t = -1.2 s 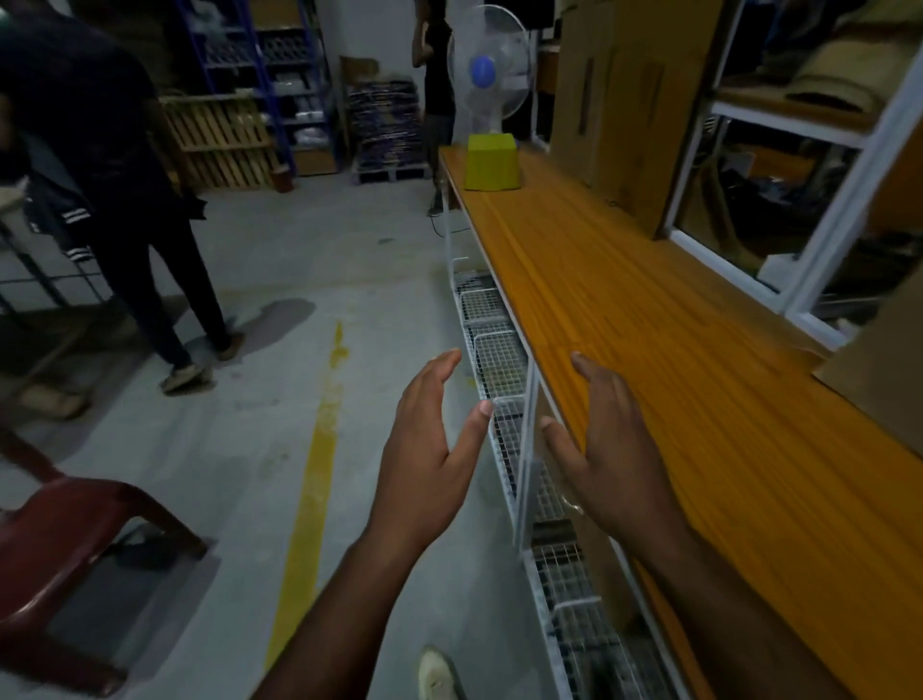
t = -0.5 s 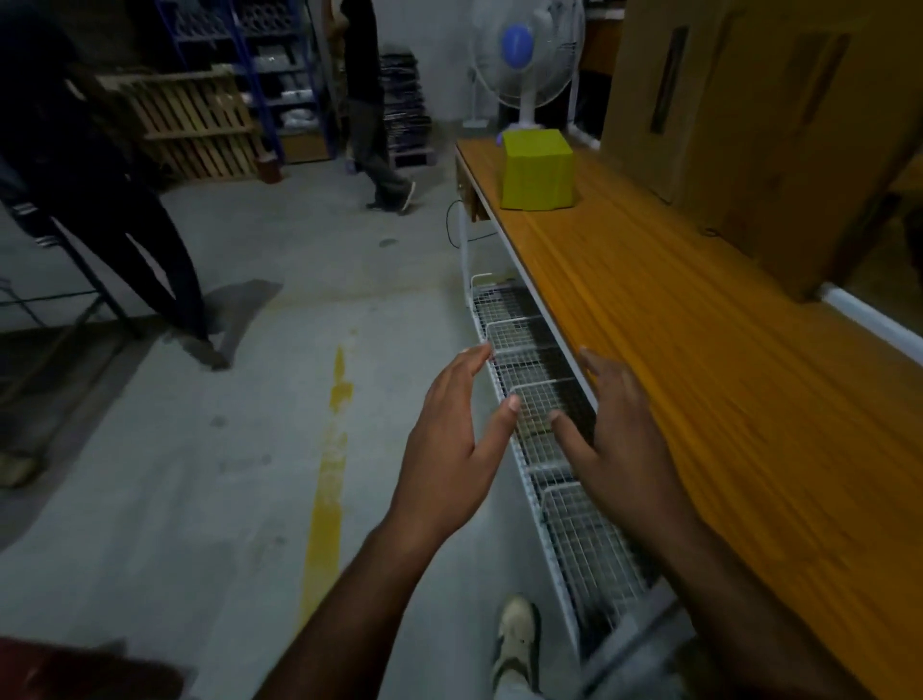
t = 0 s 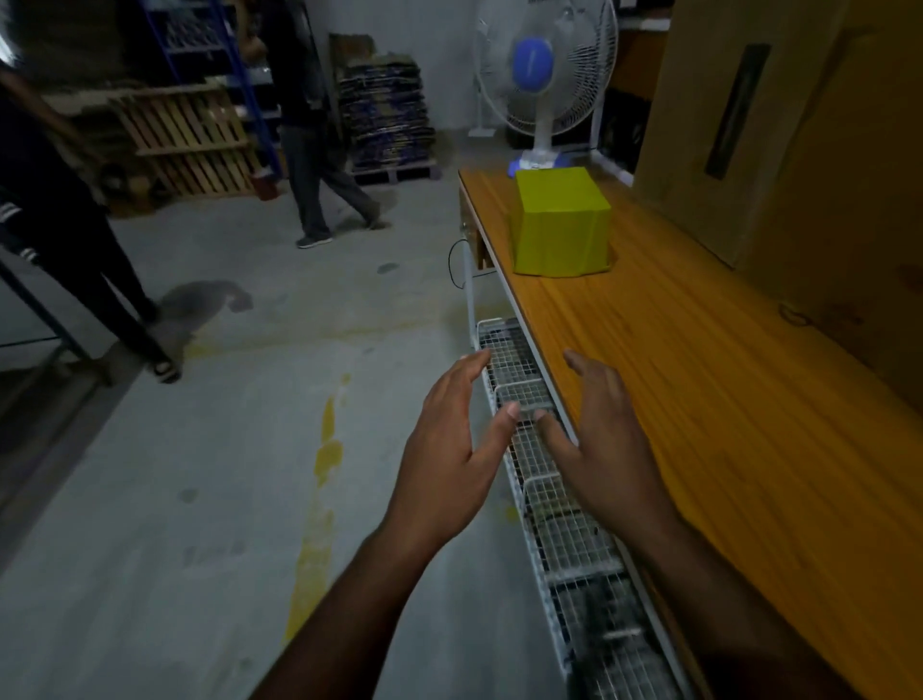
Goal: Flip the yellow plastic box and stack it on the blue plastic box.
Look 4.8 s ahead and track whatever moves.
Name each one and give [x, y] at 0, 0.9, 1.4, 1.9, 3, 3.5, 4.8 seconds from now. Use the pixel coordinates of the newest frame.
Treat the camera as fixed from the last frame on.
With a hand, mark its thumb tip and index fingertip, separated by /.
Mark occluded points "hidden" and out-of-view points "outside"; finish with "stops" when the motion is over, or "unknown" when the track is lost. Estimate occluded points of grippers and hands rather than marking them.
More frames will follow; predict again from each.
yellow plastic box: [560, 221] [560, 221] [551, 217] [572, 190] [582, 216] [610, 248] outside
left hand: [513, 400]/[487, 347] [516, 197]/[511, 183] [541, 190]/[522, 201] [526, 201]/[533, 208] [530, 212]/[553, 200] [546, 228]/[574, 214] outside
right hand: [540, 410]/[568, 346] [560, 202]/[584, 179] [570, 208]/[598, 201] [567, 159]/[598, 142] [514, 198]/[529, 192] [586, 258]/[626, 244] unknown

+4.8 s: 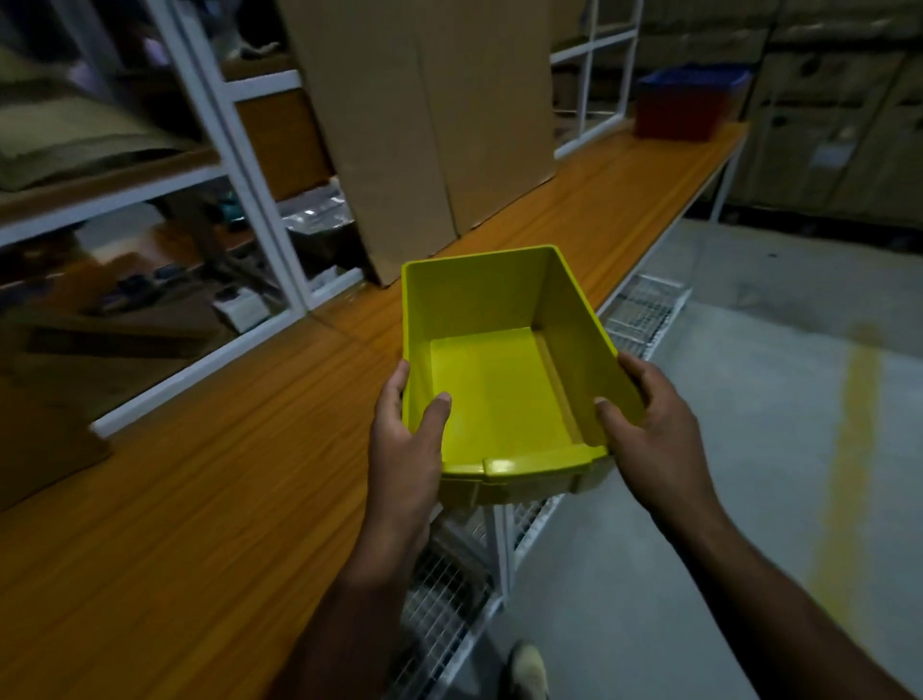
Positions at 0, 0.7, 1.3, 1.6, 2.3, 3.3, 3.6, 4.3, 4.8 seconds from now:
yellow plastic box: [512, 378] [685, 184] [789, 109] [794, 80] [801, 23] [760, 13] [746, 29] [731, 57] [736, 57]
left hand: [442, 390]/[403, 352] [634, 192]/[615, 171] [743, 117]/[725, 105] [754, 89]/[737, 81] [766, 39]/[752, 26] [742, 24]/[729, 15] [737, 38]/[716, 36] [723, 76]/[708, 71] [725, 81]/[711, 74]
right hand: [599, 397]/[620, 348] [737, 210]/[758, 191] [827, 125]/[842, 110] [828, 96]/[841, 82] [825, 33]/[827, 22] [770, 14]/[762, 10] [752, 30]/[740, 28] [739, 67]/[727, 60] [746, 68]/[735, 57]

